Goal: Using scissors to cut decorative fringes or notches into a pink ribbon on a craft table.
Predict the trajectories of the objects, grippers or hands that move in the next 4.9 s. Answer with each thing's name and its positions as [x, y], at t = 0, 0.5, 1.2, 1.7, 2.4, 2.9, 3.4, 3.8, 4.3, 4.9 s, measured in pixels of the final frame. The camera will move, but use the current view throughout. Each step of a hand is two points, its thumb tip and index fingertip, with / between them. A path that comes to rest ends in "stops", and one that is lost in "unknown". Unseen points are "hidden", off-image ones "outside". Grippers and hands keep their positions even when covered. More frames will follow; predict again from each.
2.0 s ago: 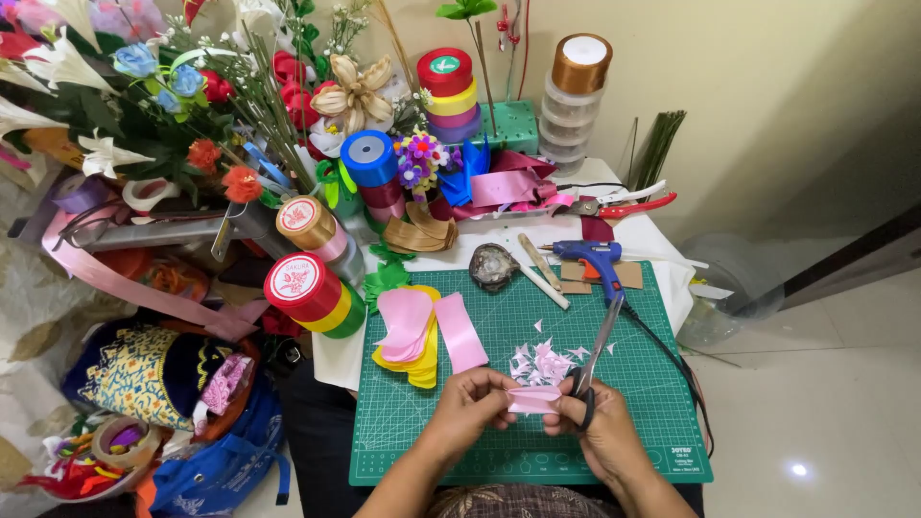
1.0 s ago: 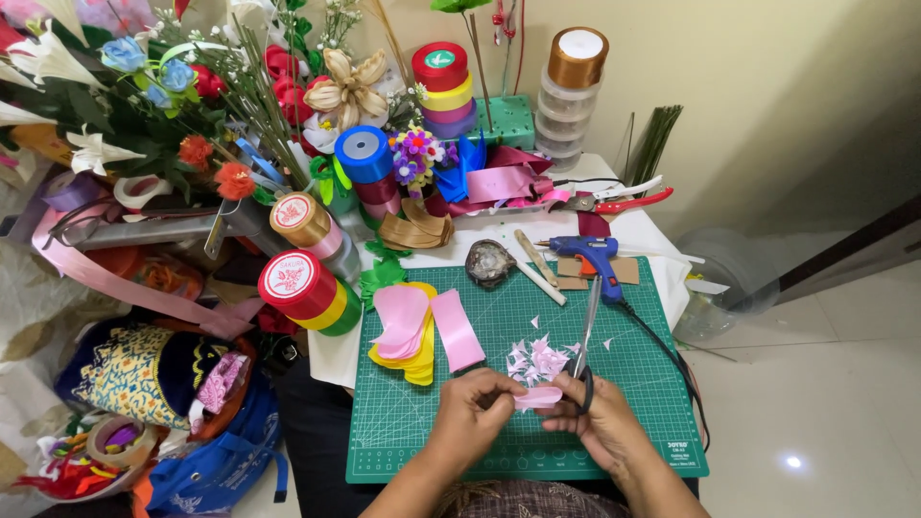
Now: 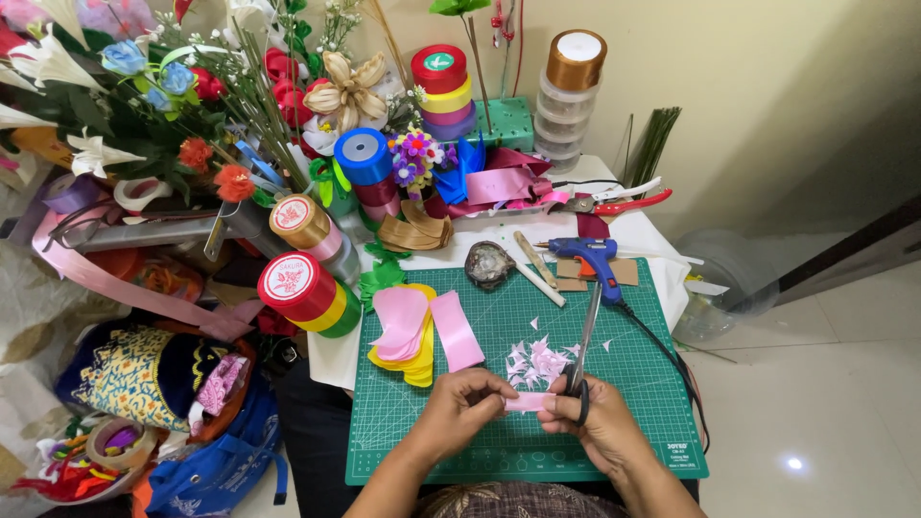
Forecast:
black-handled scissors: [581, 360] [582, 364] [566, 371] [566, 374] [577, 393] [573, 368] [536, 409] stops
pink ribbon piece: [528, 401] [527, 402] [531, 410] [519, 402] [525, 385] [526, 388] [516, 388] [517, 391] [517, 394] [506, 393]
left hand: [503, 398]/[517, 396] [516, 392]/[519, 393] [529, 406]/[531, 408] [502, 391]/[506, 398] [519, 386]/[519, 370] [525, 379]/[526, 380] [517, 370]/[512, 380] [519, 374]/[512, 381] [518, 375]/[511, 385] [510, 370]/[508, 380]
right hand: [544, 400]/[551, 390] [543, 400]/[550, 392] [533, 404]/[541, 396] [541, 406]/[548, 397] [536, 395]/[546, 390] [530, 397]/[539, 402] [527, 449]/[532, 452] [527, 446]/[535, 454] [525, 446]/[543, 455] [526, 447]/[546, 457]

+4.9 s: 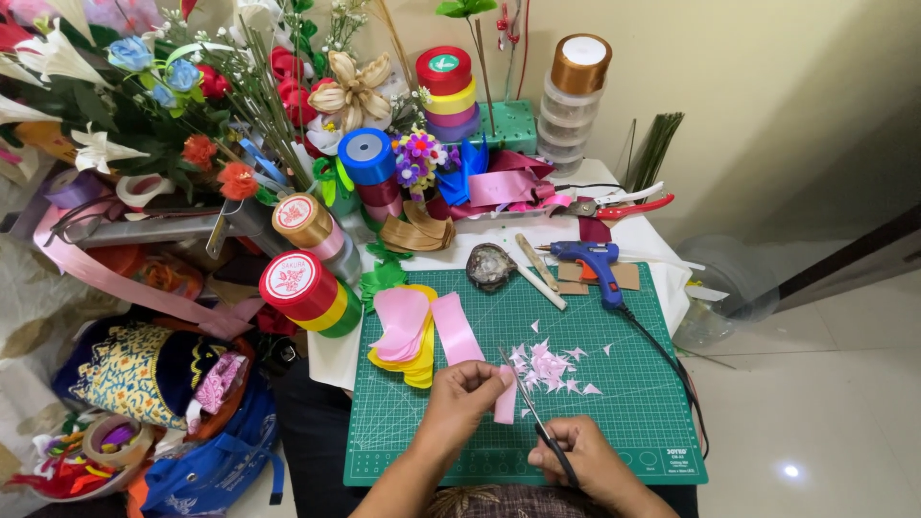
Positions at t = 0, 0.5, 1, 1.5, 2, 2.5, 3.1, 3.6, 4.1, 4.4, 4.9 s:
black-handled scissors: [535, 416] [536, 415] [536, 417] [538, 419] [565, 390] [566, 382] [549, 390] [552, 384] [551, 384] [553, 383] [558, 382]
pink ribbon piece: [505, 396] [510, 405] [500, 406] [502, 411] [515, 398] [524, 402] [498, 424] [400, 315] stops
left hand: [510, 373]/[507, 382] [518, 382]/[519, 388] [511, 379]/[512, 385] [517, 384]/[517, 391] [515, 378]/[517, 378] [516, 377]/[528, 377] [489, 413]/[507, 392] [374, 327]/[374, 321] [368, 339]/[372, 327] [395, 331]/[373, 324] [445, 374]/[462, 328]
right hand: [524, 450]/[544, 461] [524, 448]/[545, 459] [525, 453]/[556, 462] [525, 453]/[557, 464] [535, 426]/[537, 414] [529, 415]/[539, 415] [519, 436]/[525, 424] [521, 426]/[526, 421] stops

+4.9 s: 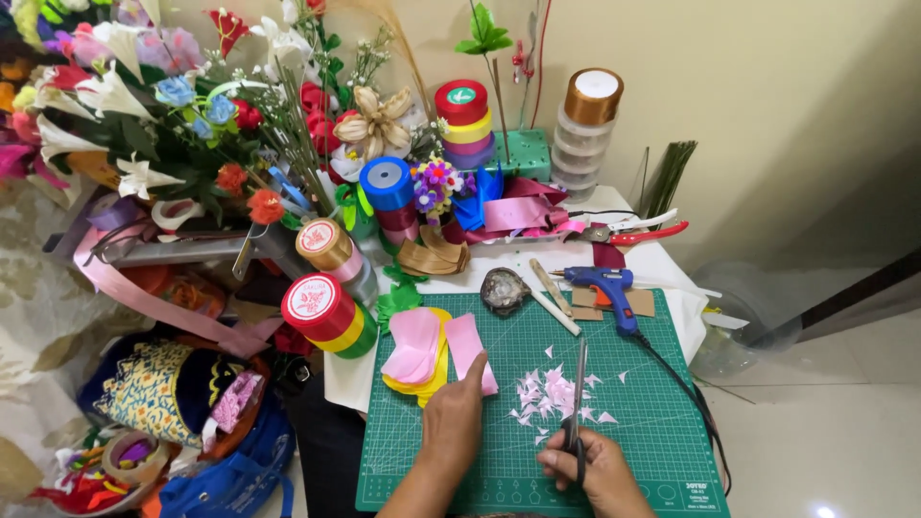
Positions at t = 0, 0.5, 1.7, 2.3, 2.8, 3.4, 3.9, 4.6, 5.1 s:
black-handled scissors: [577, 411] [580, 411] [592, 402] [587, 412] [584, 414] [576, 416] [554, 423] [564, 421] [585, 410]
pink ribbon piece: [469, 353] [469, 354] [536, 425] [536, 435] [537, 439] [530, 440] [521, 442] [525, 433] [518, 425]
left hand: [463, 400]/[480, 355] [455, 373]/[456, 348] [527, 437]/[503, 384] [529, 450]/[499, 388] [521, 435]/[493, 390] [517, 433]/[489, 389] [508, 431]/[480, 386] [520, 449]/[492, 392] [515, 443]/[486, 389]
right hand: [541, 454]/[548, 448] [548, 449]/[550, 437] [540, 431]/[550, 410] [545, 439]/[552, 428] [538, 447]/[548, 438] [530, 451]/[543, 441] [516, 470]/[523, 453] [524, 457]/[552, 463] [540, 443]/[549, 432]

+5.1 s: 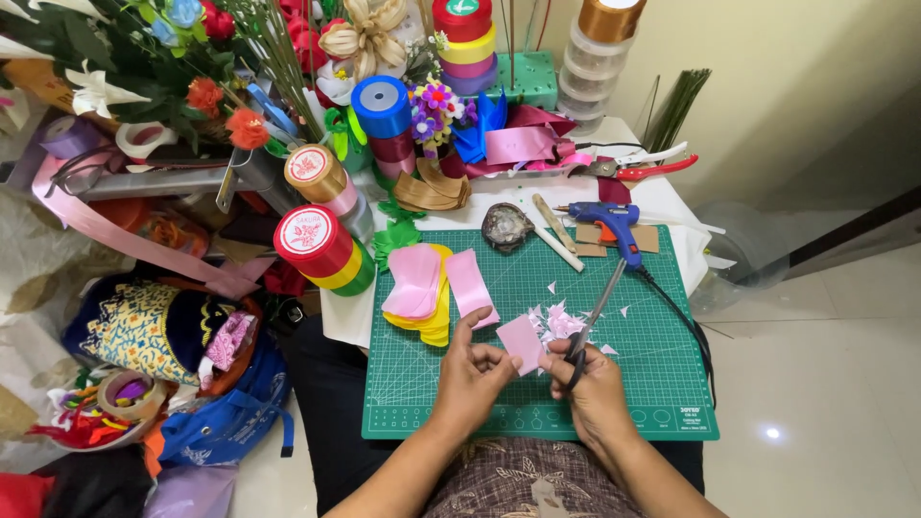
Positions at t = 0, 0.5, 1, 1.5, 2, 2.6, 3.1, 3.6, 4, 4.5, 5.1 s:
black-handled scissors: [587, 329] [582, 336] [579, 345] [590, 334] [592, 333] [601, 331] [593, 327] [591, 332] [593, 335] [578, 337] [570, 339]
pink ribbon piece: [522, 344] [519, 342] [520, 342] [522, 348] [527, 357] [527, 364] [528, 365] [525, 366] [524, 360] [521, 359] [519, 355]
left hand: [520, 359]/[491, 310] [526, 361]/[498, 319] [530, 357]/[523, 349] [537, 360]/[534, 346] [514, 358]/[514, 352] [514, 359]/[517, 355] [513, 356]/[521, 360] [508, 355]/[519, 358] [497, 350]/[510, 343] [524, 364]/[526, 358] [517, 361]/[519, 355]
right hand: [542, 361]/[551, 351] [542, 360]/[551, 348] [541, 362]/[551, 347] [544, 360]/[554, 346] [548, 361]/[557, 348] [556, 357]/[558, 349] [547, 358]/[553, 348] [545, 368]/[551, 352] [547, 365]/[555, 349] [537, 370]/[541, 358] [538, 362]/[538, 365]

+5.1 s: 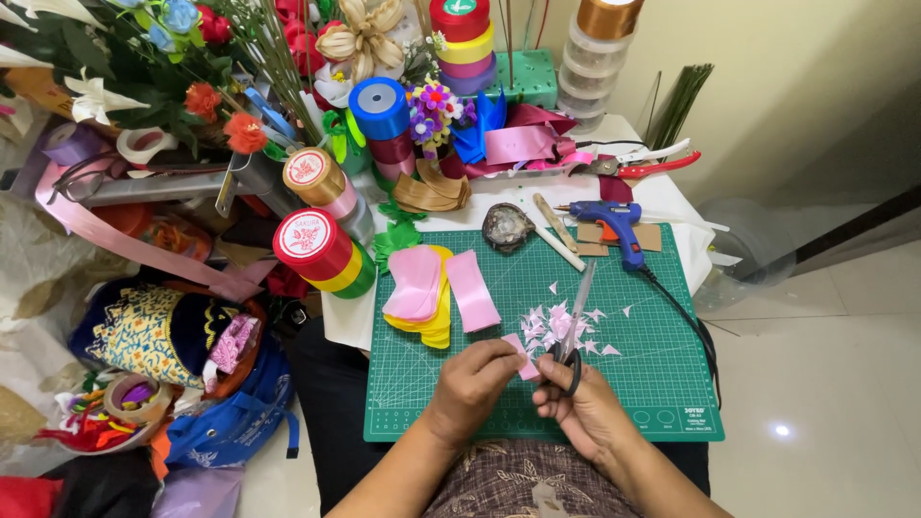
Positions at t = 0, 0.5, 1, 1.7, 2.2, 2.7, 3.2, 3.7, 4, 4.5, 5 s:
black-handled scissors: [571, 338] [577, 337] [565, 342] [545, 369] [540, 374] [540, 373] [539, 375] [544, 376] stops
pink ribbon piece: [520, 355] [525, 364] [521, 367] [520, 353] [522, 351] [519, 352] [512, 355] [517, 363] [513, 365] [508, 368] [508, 374]
left hand: [517, 361]/[520, 355] [524, 366]/[528, 361] [524, 358]/[514, 365] [520, 337]/[516, 348] [521, 332]/[516, 347] [519, 329]/[512, 349] [514, 332]/[509, 348] [523, 339]/[521, 348] [520, 339]/[520, 343] [519, 342]/[520, 345] [525, 350]/[524, 358]
right hand: [540, 362]/[540, 365] [538, 369]/[542, 360] [531, 376]/[536, 368] [532, 407]/[528, 406] [530, 407]/[539, 419] [529, 407]/[542, 418] [528, 408]/[551, 424] [533, 410]/[547, 418] [533, 408]/[555, 424] [533, 414]/[547, 426] [538, 418]/[565, 432]

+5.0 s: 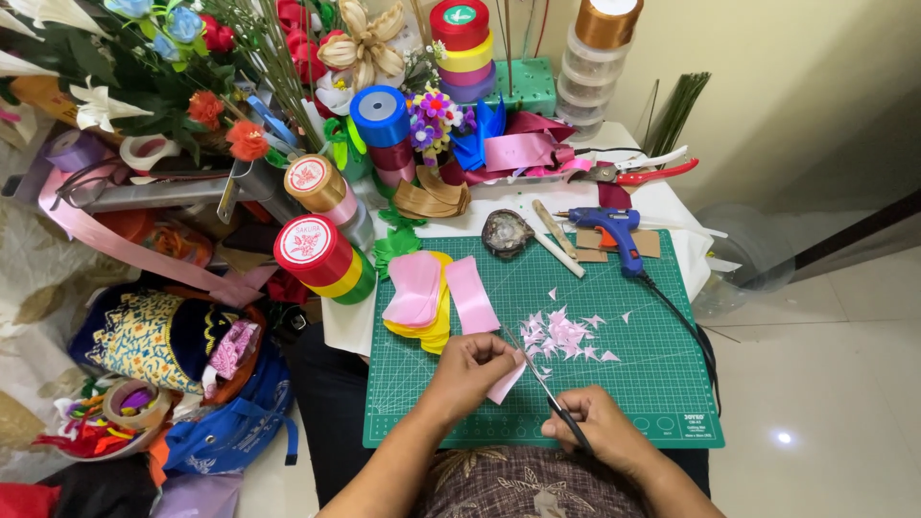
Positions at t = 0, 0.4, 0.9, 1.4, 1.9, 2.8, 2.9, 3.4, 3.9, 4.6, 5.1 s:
black-handled scissors: [544, 387] [546, 390] [568, 367] [576, 354] [575, 350] [597, 338] [598, 338] [598, 339] [601, 339] [584, 361] [580, 365]
pink ribbon piece: [507, 380] [504, 382] [520, 368] [538, 368] [516, 355] [415, 283] stops
pink ribbon piece: [471, 295] [471, 295] [471, 295] [471, 295] [471, 295] [471, 295] [471, 295] [471, 295] [469, 294] [531, 327] [527, 363]
left hand: [523, 355]/[522, 363] [523, 359]/[520, 367] [522, 346]/[525, 349] [530, 356]/[537, 349] [509, 355]/[511, 346] [400, 261]/[407, 255] [403, 267]/[413, 257] [472, 334]/[482, 300] [469, 326]/[473, 288] [537, 372]/[512, 329] [516, 354]/[522, 343]
right hand: [537, 424]/[563, 438] [540, 427]/[572, 441] [540, 403]/[544, 398] [541, 387]/[547, 380] [545, 384]/[544, 377] [557, 357]/[558, 339] [558, 359]/[558, 340] [560, 359]/[560, 342] [561, 360]/[564, 344] [539, 365]/[545, 354] [535, 376]/[541, 372]

